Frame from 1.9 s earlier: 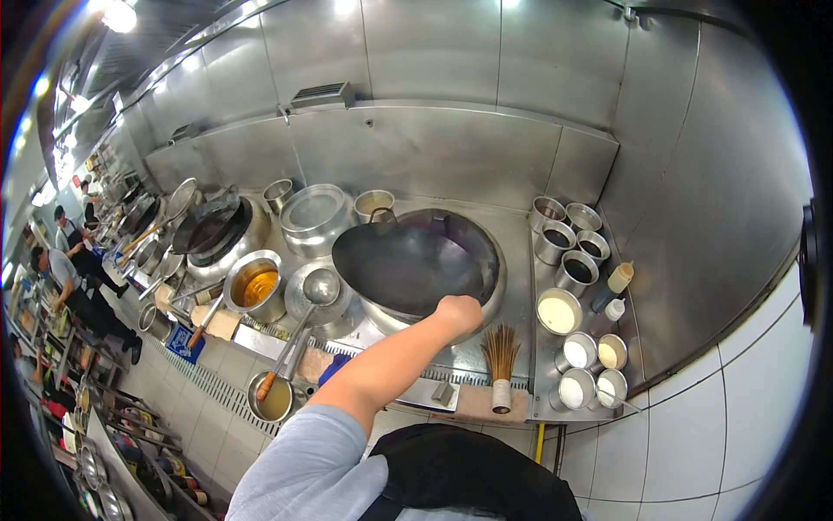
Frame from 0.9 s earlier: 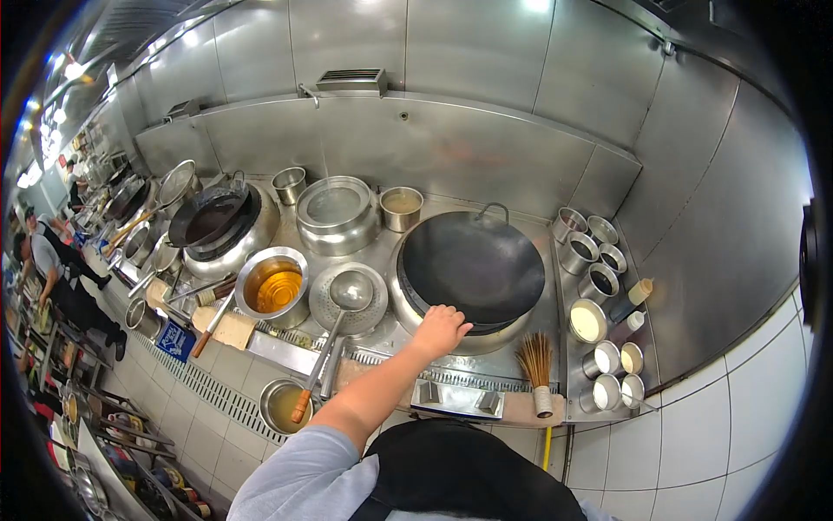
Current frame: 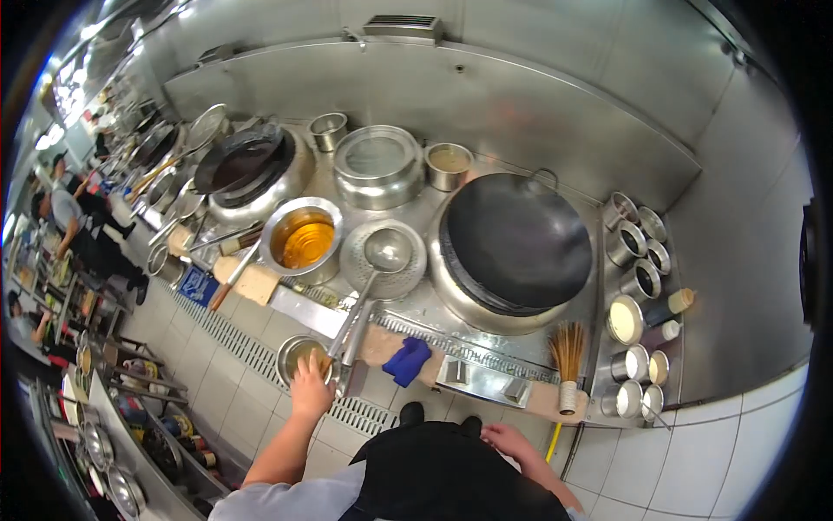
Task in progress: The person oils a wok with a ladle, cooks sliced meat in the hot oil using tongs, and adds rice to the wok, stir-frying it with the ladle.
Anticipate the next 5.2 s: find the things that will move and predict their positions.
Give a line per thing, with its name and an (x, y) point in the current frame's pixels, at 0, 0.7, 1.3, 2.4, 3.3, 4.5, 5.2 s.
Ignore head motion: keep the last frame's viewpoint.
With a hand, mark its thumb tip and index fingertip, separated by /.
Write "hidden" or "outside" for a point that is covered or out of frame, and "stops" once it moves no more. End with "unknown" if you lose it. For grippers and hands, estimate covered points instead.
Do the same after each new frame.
steel ladle with wooden grip: (359, 301) (422, 280) (358, 249) (404, 264) (562, 302) (349, 253) (345, 251)
left hand: (331, 380)/(313, 354) (351, 408)/(353, 408) (342, 407)/(340, 403) (442, 368)/(441, 361) (508, 315)/(507, 310) (323, 456)/(323, 449) (324, 474)/(326, 473)
right hand: (481, 433)/(481, 432) (448, 344)/(444, 317) (370, 284)/(363, 264) (438, 293)/(421, 294) (550, 361)/(559, 340) (346, 295)/(345, 290) (351, 276)/(337, 279)

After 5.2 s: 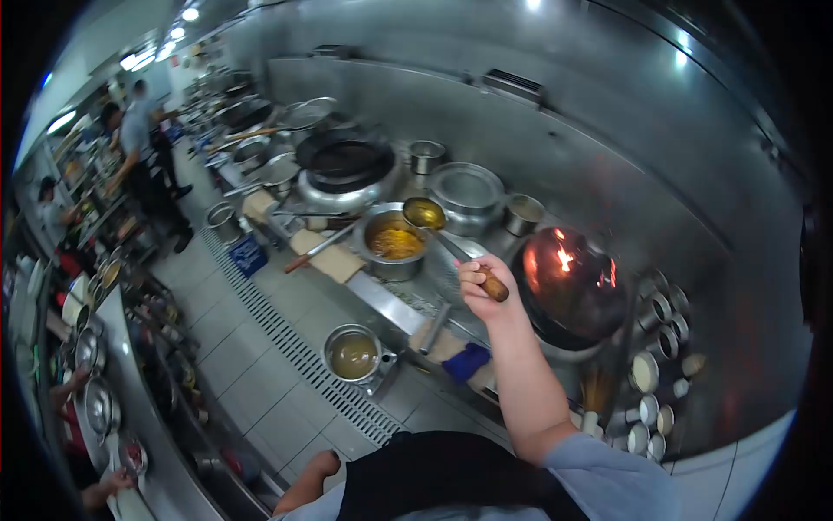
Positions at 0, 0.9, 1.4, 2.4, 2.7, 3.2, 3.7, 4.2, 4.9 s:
steel ladle with wooden grip: (453, 249) (602, 349) (589, 336) (588, 321) (580, 317) (589, 333) (594, 314) (588, 325) (588, 325)
blue cloth: (466, 362) (466, 362) (466, 362) (466, 362) (466, 362) (466, 362) (478, 355) (474, 354) (449, 395)
left hand: (339, 459)/(339, 459) (372, 449)/(369, 447) (366, 465)/(362, 464) (353, 452)/(349, 455) (353, 459)/(349, 461) (388, 421)/(383, 422) (476, 370)/(468, 356) (464, 336)/(472, 338) (440, 371)/(462, 375)
right hand: (477, 259)/(463, 260) (618, 370)/(616, 370) (592, 360)/(593, 361) (587, 337)/(589, 332) (597, 333)/(593, 338) (596, 357)/(595, 349) (593, 361)/(600, 339) (572, 354)/(578, 331) (467, 398)/(463, 393)

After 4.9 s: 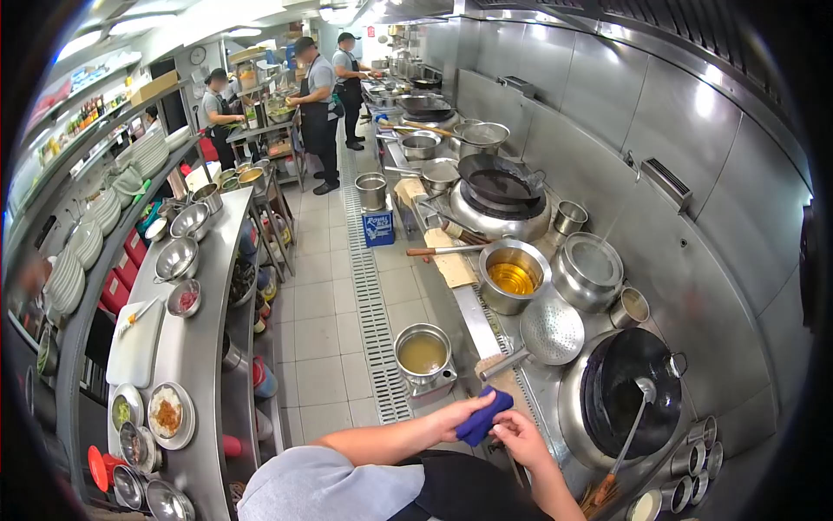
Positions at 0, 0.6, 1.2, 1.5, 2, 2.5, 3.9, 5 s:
steel ladle with wooden grip: (630, 438) (630, 438) (630, 438) (630, 438) (626, 437) (625, 429) (624, 453) (640, 419)
blue cloth: (483, 415) (489, 416) (554, 500) (549, 501) (487, 418) (450, 417) (446, 409) (446, 390)
left hand: (490, 391)/(504, 406) (503, 393)/(508, 413) (606, 500)/(584, 511) (601, 506)/(581, 516) (511, 401)/(503, 423) (461, 392)/(463, 413) (456, 386)/(457, 404) (459, 367)/(462, 384)
right hand: (495, 427)/(495, 422) (538, 433)/(535, 430) outside outside (604, 491)/(625, 485) (614, 472)/(632, 455) (629, 472)/(625, 474) (636, 432)/(630, 433)

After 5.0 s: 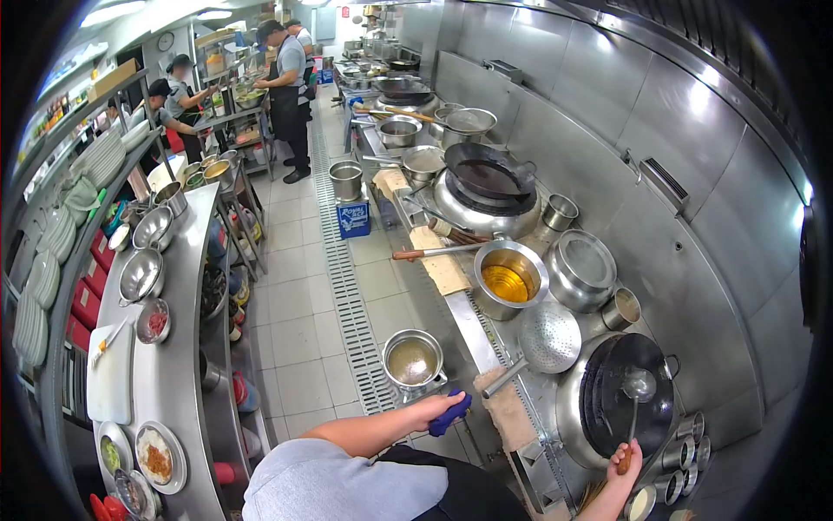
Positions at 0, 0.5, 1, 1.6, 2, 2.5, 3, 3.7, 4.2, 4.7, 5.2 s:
black wok with loop handles: (636, 395) (636, 395) (636, 395) (636, 395) (636, 395) (636, 395) (636, 395) (636, 397) (634, 396) (633, 399) (629, 411)
steel ladle with wooden grip: (634, 421) (623, 452) (639, 452) (638, 426) (646, 463) (652, 429) (644, 474) (657, 444) (654, 478) (697, 459) (719, 426)
blue cloth: (450, 414) (408, 426) (438, 418) (531, 458) (453, 477) (544, 461) (598, 430) (597, 432) (596, 433) (591, 433) (580, 451)
left hand: (464, 391)/(466, 406) (416, 403)/(419, 418) (450, 397)/(451, 412) (553, 443)/(548, 454) (458, 455)/(466, 466) (553, 438)/(554, 453) (608, 411)/(606, 427) (611, 421)/(609, 425) (611, 417)/(605, 425) (603, 423)/(602, 425) (592, 439)/(591, 442)
right hand: (635, 440)/(630, 441) (625, 470)/(625, 460) (616, 473)/(628, 464) (632, 445)/(633, 436) (632, 466)/(633, 455) (636, 449)/(639, 439) (616, 511)/(625, 498) (627, 479)/(645, 469) outside/(629, 518) (653, 513)/(661, 507) (708, 473)/(715, 470)

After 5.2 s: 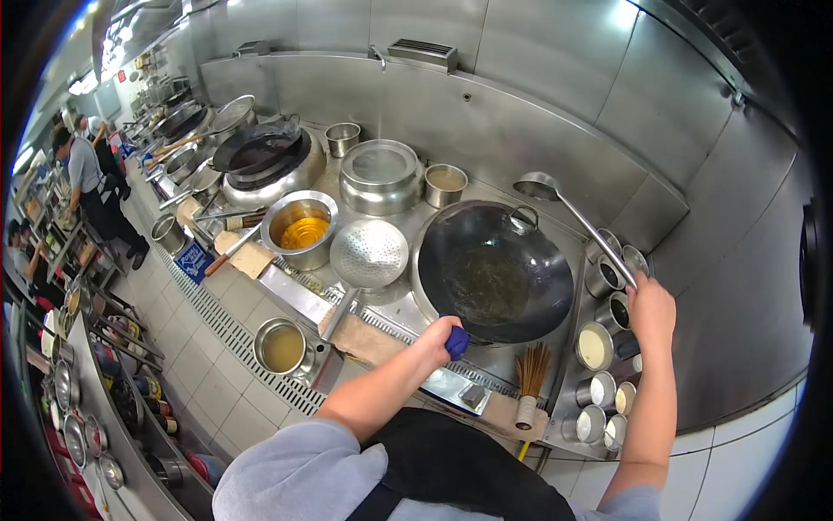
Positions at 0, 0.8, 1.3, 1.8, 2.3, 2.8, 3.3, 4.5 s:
black wok with loop handles: (495, 274) (408, 249) (366, 214) (354, 197) (362, 200) (422, 248) (468, 272) (496, 258)
steel ladle with wooden grip: (596, 234) (439, 165) (359, 125) (328, 107) (344, 106) (499, 179) (554, 334) (539, 272)
blue cloth: (456, 343) (339, 316) (302, 287) (289, 280) (294, 285) (352, 321) (430, 349) (465, 310)
left hand: (460, 324)/(461, 328) (344, 299)/(343, 303) (304, 268)/(308, 277) (291, 261)/(298, 269) (296, 266)/(308, 269) (360, 301)/(359, 306) (436, 330)/(434, 332) (473, 294)/(473, 300)
right hand: (632, 289)/(640, 283) (488, 174)/(494, 170) (396, 110)/(400, 112) (361, 89)/(364, 92) (382, 92)/(386, 95) (547, 240)/(562, 233) (557, 400)/(566, 407) (521, 357)/(520, 362)

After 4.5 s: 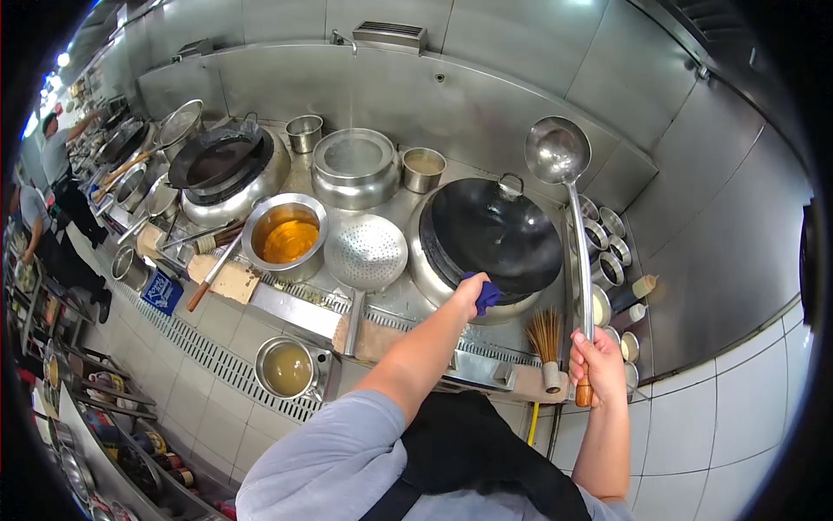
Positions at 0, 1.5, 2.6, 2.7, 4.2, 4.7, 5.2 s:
steel ladle with wooden grip: (581, 254) (364, 232) (524, 253) (512, 244) (518, 263) stops
blue cloth: (485, 294) (394, 351) stops
left hand: (489, 277)/(490, 283) (361, 419)/(351, 412) (388, 517)/(382, 518) outside outside outside/(154, 519) outside
right hand: (579, 333)/(577, 337) (387, 264)/(381, 265) (546, 294)/(543, 294) (533, 281)/(531, 281) (399, 308)/(391, 291) (242, 405)/(241, 387) (202, 301)/(211, 286)

